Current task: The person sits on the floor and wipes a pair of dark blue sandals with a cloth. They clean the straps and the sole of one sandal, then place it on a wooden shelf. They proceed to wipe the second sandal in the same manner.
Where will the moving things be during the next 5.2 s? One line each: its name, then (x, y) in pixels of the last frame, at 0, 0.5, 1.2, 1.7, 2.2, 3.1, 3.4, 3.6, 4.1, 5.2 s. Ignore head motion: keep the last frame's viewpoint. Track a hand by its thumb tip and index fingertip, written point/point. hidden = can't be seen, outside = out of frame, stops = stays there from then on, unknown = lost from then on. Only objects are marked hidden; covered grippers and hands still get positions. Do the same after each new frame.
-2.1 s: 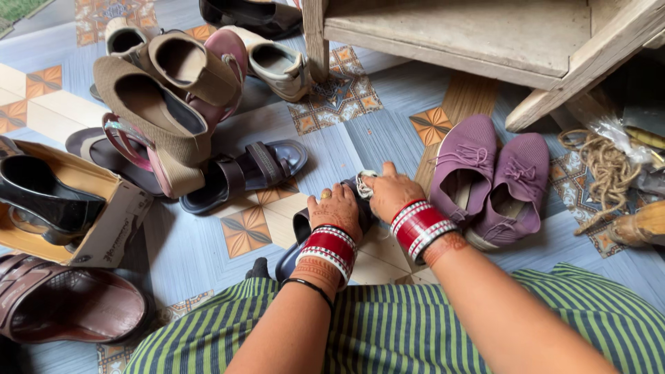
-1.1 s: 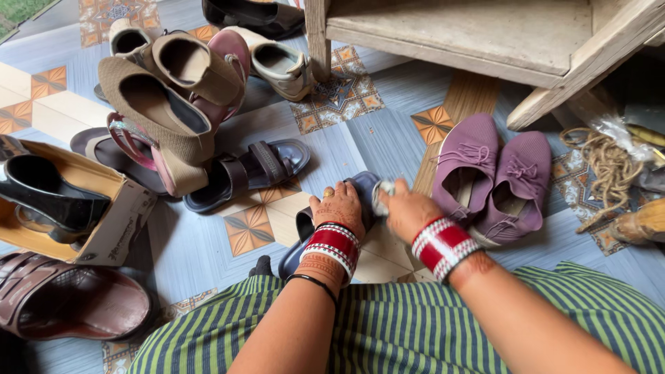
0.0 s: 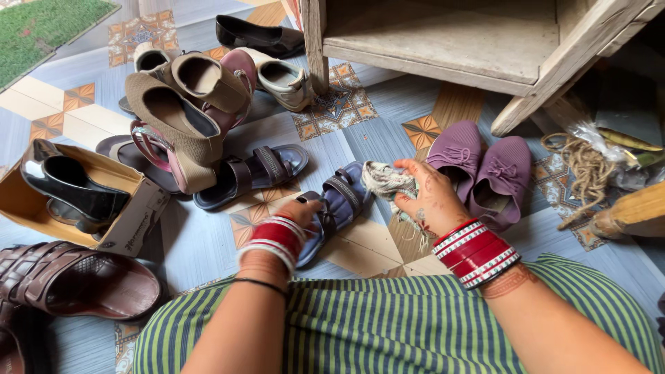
dark blue strapped sandal: (330, 211) (350, 210) (351, 170) (348, 168) (336, 167) (373, 193) (375, 191) (370, 196) (367, 192) (366, 199)
grey-white wiping cloth: (389, 182) (390, 177) (368, 166) (368, 170) (399, 160) (388, 164) (392, 164) (377, 174) (386, 170) (372, 176)
left hand: (320, 203)/(317, 217) (334, 185)/(341, 189) (344, 152)/(345, 154) (337, 154)/(344, 153) (345, 157)/(346, 150) (370, 196)/(373, 185) (370, 195)/(372, 188) (370, 191)/(373, 183) (365, 191)/(365, 186) (366, 193)/(365, 185)
right hand: (397, 195)/(396, 165) (403, 199)/(401, 170) (376, 197)/(360, 151) (377, 199)/(361, 156) (400, 179)/(398, 143) (404, 174)/(380, 144) (403, 172)/(381, 146) (408, 187)/(377, 161) (396, 180)/(375, 151) (396, 191)/(372, 158)

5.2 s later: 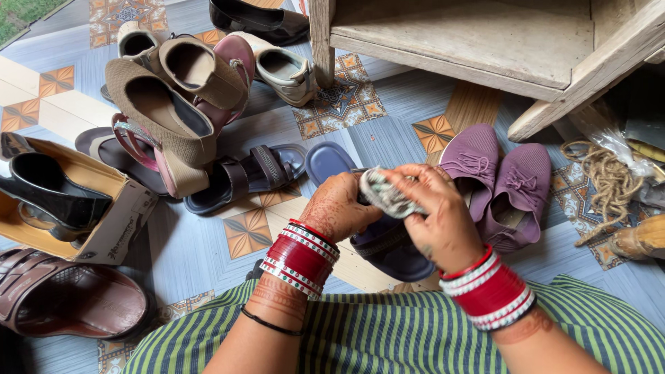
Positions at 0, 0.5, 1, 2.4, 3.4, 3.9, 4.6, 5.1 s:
dark blue strapped sandal: (379, 218) (376, 208) (375, 212) (350, 184) (347, 179) (349, 181) (352, 192) (354, 196)
grey-white wiping cloth: (387, 193) (395, 185) (417, 174) (359, 212) (372, 210) (376, 204) (371, 190) (378, 186)
left hand: (380, 212)/(378, 202) (380, 211)/(375, 200) (372, 190)/(372, 186) (331, 145)/(354, 168) (324, 144)/(325, 161) (324, 144)/(328, 162) (338, 146)/(349, 167) (339, 144)/(359, 168)
right hand: (413, 211)/(388, 175) (400, 195)/(390, 162) (423, 188)/(418, 150) (378, 239)/(360, 210) (389, 226)/(370, 198) (399, 216)/(374, 193) (400, 212)/(370, 182) (407, 209)/(379, 179)

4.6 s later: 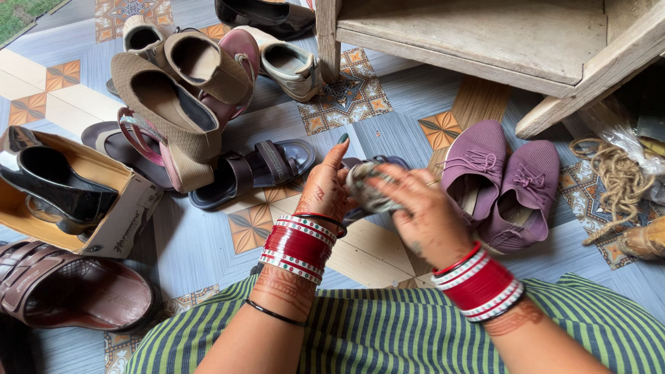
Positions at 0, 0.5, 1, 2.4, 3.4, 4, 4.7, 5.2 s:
dark blue strapped sandal: (352, 189) (355, 192) (351, 193) (370, 217) stops
grey-white wiping cloth: (371, 187) (378, 183) (368, 186) (393, 186) (393, 184) (393, 185) (395, 188) (383, 192)
left hand: (339, 142)/(350, 164) (339, 141)/(360, 164) (332, 140)/(359, 167) (350, 139)/(366, 175) (353, 142)/(367, 183) (352, 142)/(366, 183) (355, 142)/(371, 184) (357, 143)/(358, 184)
right hand: (401, 209)/(370, 179) (407, 206)/(379, 176) (395, 211)/(366, 179) (401, 197)/(389, 172) (404, 196)/(391, 172) (401, 196)/(390, 173) (403, 197)/(392, 176) (400, 205)/(383, 179)

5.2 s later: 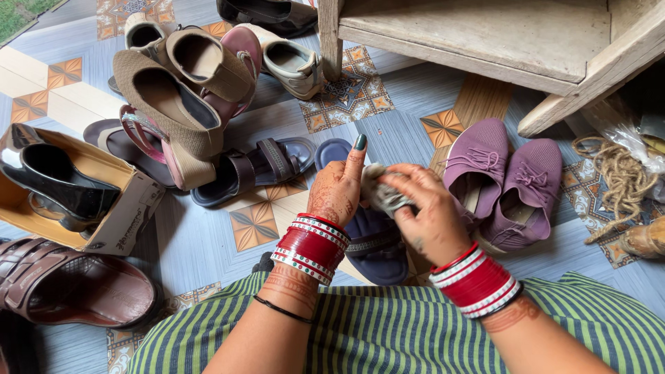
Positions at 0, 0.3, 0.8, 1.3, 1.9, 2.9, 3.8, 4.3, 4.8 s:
dark blue strapped sandal: (367, 215) (368, 214) (367, 215) (366, 215) (365, 203) (339, 202) (362, 174) (369, 171) (371, 186)
grey-white wiping cloth: (384, 191) (396, 190) (379, 191) (380, 191) (414, 172) (408, 181) (373, 191) (381, 187) (393, 176)
left hand: (359, 142)/(360, 184) (356, 139)/(374, 181) (362, 143)/(361, 184) (363, 143)/(359, 181) (345, 141)/(364, 164) (378, 177)/(355, 186) (330, 138)/(382, 151) (331, 137)/(385, 150) (349, 142)/(398, 165)
right hand: (402, 204)/(385, 178) (401, 203)/(393, 177) (400, 210)/(382, 183) (401, 210)/(383, 182) (421, 186)/(419, 156) (414, 191)/(416, 160) (390, 220)/(375, 186) (395, 215)/(383, 181) (404, 202)/(396, 165)

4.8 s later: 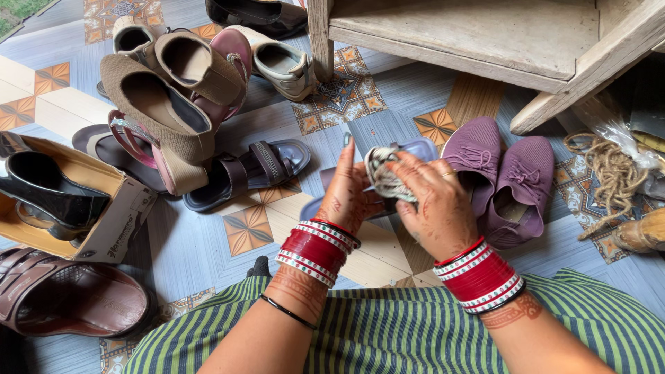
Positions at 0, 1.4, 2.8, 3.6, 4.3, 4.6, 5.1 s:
dark blue strapped sandal: (366, 185) (362, 181) (354, 176) (355, 179) (358, 179) (354, 173) (354, 182)
grey-white wiping cloth: (388, 175) (385, 179) (372, 183) (378, 187) (380, 186) (372, 203) (377, 200)
left hand: (343, 141)/(392, 163) (342, 135)/(389, 157) (337, 134)/(375, 156) (339, 136)/(374, 162) (340, 135)/(370, 164) (326, 133)/(355, 156) (331, 136)/(357, 164)
right hand: (399, 201)/(390, 164) (398, 206)/(388, 167) (394, 210)/(374, 169) (398, 211)/(378, 173) (402, 209)/(380, 176) (398, 223)/(370, 196) (401, 216)/(376, 192)

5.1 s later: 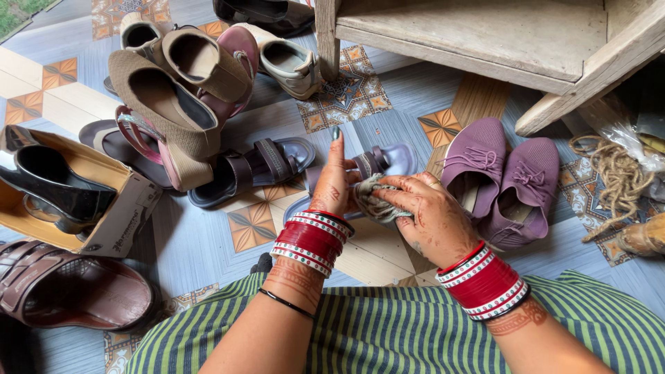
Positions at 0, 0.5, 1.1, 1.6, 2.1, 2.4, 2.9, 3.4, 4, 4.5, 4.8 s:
grey-white wiping cloth: (378, 199) (392, 184) (383, 203) (385, 190) (390, 190) (379, 194) (390, 181) (388, 181) (406, 190) (422, 181) (440, 152)
left hand: (333, 136)/(359, 163) (338, 137)/(371, 163) (338, 138)/(366, 165) (340, 138)/(367, 164) (332, 137)/(361, 161) (338, 139)/(362, 169) (334, 138)/(363, 162) (358, 154)/(348, 152) (370, 169)/(371, 165) (359, 165)/(359, 160) (354, 165)/(347, 164)
right hand: (402, 216)/(378, 191) (411, 205)/(402, 167) (409, 218)/(381, 191) (408, 209)/(383, 176) (414, 205)/(388, 173) (403, 212)/(379, 180) (415, 200)/(389, 163) (418, 198)/(392, 168) (432, 197)/(399, 175) (445, 193)/(428, 162) (456, 171)/(454, 135)

